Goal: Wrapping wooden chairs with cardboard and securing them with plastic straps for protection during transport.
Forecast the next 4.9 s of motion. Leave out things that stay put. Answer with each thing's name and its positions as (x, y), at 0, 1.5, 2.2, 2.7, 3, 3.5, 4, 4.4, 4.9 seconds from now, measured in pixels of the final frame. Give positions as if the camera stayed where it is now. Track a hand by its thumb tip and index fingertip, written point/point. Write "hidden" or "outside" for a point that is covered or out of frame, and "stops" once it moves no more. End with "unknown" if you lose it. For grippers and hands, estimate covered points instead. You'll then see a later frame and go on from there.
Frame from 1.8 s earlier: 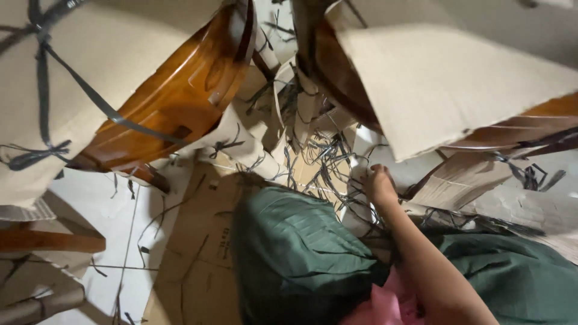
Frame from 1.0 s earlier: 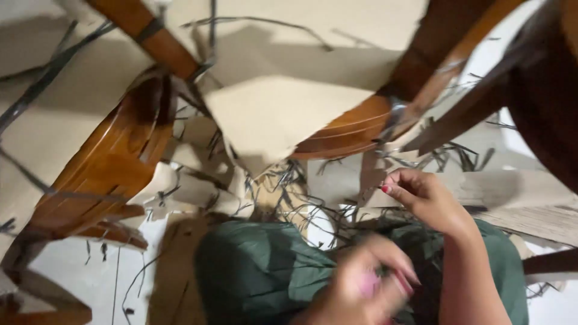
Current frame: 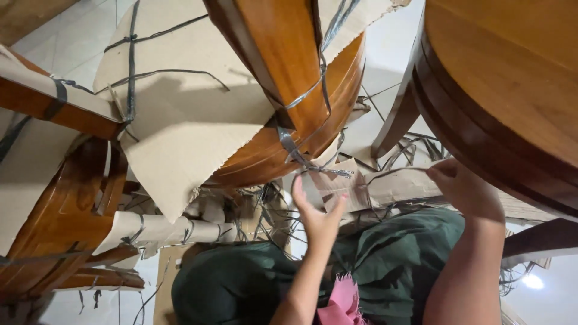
black plastic strap: (397, 170) (335, 177) (325, 181) (334, 186) (340, 183) (348, 184) (347, 187) (342, 186) (338, 186)
cardboard chair-leg sleeve: (341, 184) (337, 175) (332, 178) (335, 178) stops
left hand: (345, 196)/(299, 180) (322, 178)/(319, 165) (320, 178)/(322, 174) (326, 189)/(333, 193) (338, 187)/(338, 182) (341, 182)/(343, 180) (338, 186)/(348, 182) (340, 188)/(345, 187) (335, 185)/(328, 181)
right hand: (427, 172)/(437, 185) (326, 190)/(332, 169) (319, 182)/(331, 168) (327, 176)/(333, 157) (338, 191)/(351, 182) (354, 196)/(352, 192) (344, 199)/(345, 193) (346, 192)/(341, 187) (351, 188)/(342, 191)

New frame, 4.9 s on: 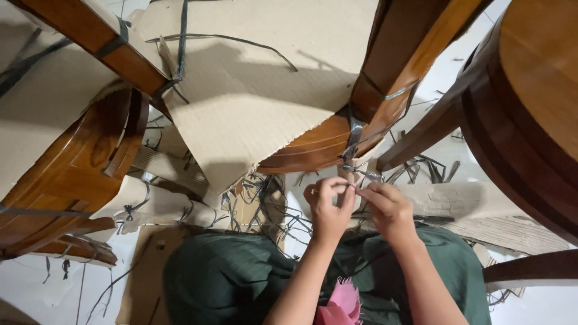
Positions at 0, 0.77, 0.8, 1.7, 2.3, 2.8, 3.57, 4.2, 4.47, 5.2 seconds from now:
left hand: (352, 186)/(348, 181) (356, 191)/(353, 190) (355, 191)/(353, 189) (347, 194)/(340, 186) (355, 187)/(353, 191) (344, 189)/(355, 190) (347, 186)/(346, 184) (350, 192)/(346, 185) (350, 191)/(346, 185) (350, 192)/(330, 178)
right hand: (367, 192)/(358, 193) (364, 191)/(357, 193) (364, 192)/(357, 193) (366, 184)/(366, 184) (368, 191)/(366, 192) (361, 193)/(353, 194) (364, 190)/(355, 187) (363, 192)/(353, 187) (363, 189)/(355, 186) (355, 193)/(355, 192)

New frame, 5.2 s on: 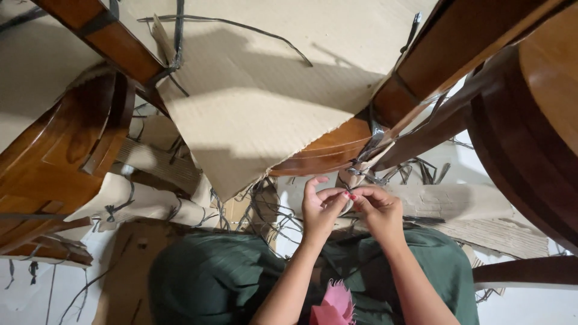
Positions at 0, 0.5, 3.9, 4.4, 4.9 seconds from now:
black plastic strap: hidden hidden (254, 204) (312, 223) (325, 227)
left hand: (347, 194)/(327, 178) (345, 195)/(330, 191) unknown
right hand: (352, 194)/(352, 193) (358, 192)/(356, 192) (258, 202)/(261, 205) (325, 235)/(320, 232) (332, 226)/(334, 231)

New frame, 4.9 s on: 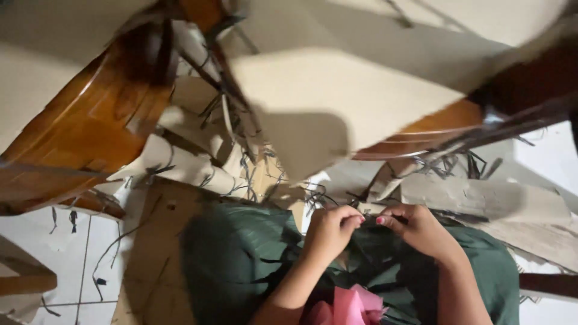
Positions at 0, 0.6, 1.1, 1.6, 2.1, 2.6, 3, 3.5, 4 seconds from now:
black plastic strap: (370, 219) (370, 192) (384, 205) (379, 178) (378, 177) (382, 196) (386, 200) (392, 201) (385, 196)
left hand: (361, 218)/(360, 217) (345, 192)/(347, 194) (338, 207)/(339, 204) (349, 174)/(349, 155) (362, 167)/(361, 166) (377, 204)/(375, 204) (376, 210)/(390, 198) (374, 200)/(394, 198) (384, 194)/(376, 191)
right hand: (378, 220)/(379, 224) (385, 216)/(384, 205) (432, 202)/(433, 203) (411, 162)/(408, 157) (393, 166)/(395, 163) (392, 189)/(388, 190) (387, 212)/(385, 212) (380, 207)/(387, 192) (386, 202)/(387, 197)

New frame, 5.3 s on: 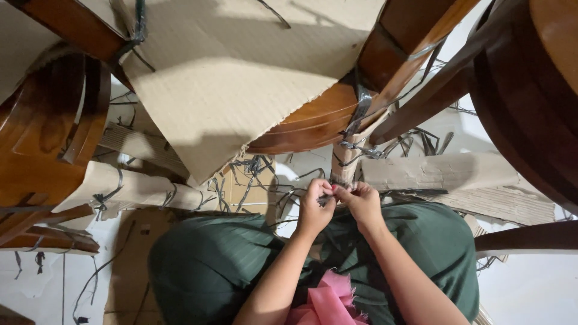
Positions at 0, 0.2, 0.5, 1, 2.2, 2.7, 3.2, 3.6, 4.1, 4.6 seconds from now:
left hand: (335, 196)/(330, 190) (336, 196)/(329, 190) (338, 198)/(330, 192) (331, 190)/(322, 188) (343, 191)/(337, 180) (343, 187)/(332, 175) (342, 183)/(328, 171) (342, 189)/(331, 171) (338, 192)/(326, 163) (339, 190)/(323, 159)
right hand: (335, 188)/(343, 193) (340, 185)/(348, 186) (349, 187)/(350, 186) (357, 183)/(356, 183) (344, 190)/(342, 188) (348, 189)/(350, 185) stops

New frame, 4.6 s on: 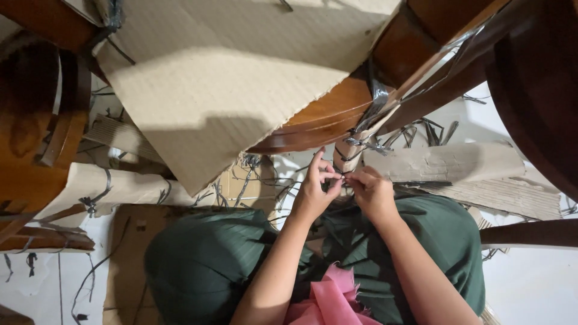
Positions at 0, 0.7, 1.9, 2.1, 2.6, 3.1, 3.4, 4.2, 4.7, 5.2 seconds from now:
black plastic strap: hidden hidden hidden hidden hidden hidden hidden (318, 204) (321, 190) (346, 216)
left hand: (339, 182)/(322, 150) (344, 176)/(341, 176) (321, 170)/(325, 170) (322, 173)/(322, 171) (312, 197)/(311, 186) (254, 202)/(253, 198) (241, 207)/(240, 198) (302, 217)/(300, 211) (320, 196)/(327, 184) (326, 216)/(329, 214)
right hand: (347, 178)/(347, 176) (342, 180)/(343, 179) (359, 171)/(355, 171) (361, 171)/(362, 171) (356, 181)/(363, 182) (363, 182)/(366, 177) (356, 173)/(361, 164) (329, 200)/(337, 204) (323, 195)/(325, 191) (364, 217)/(365, 214)

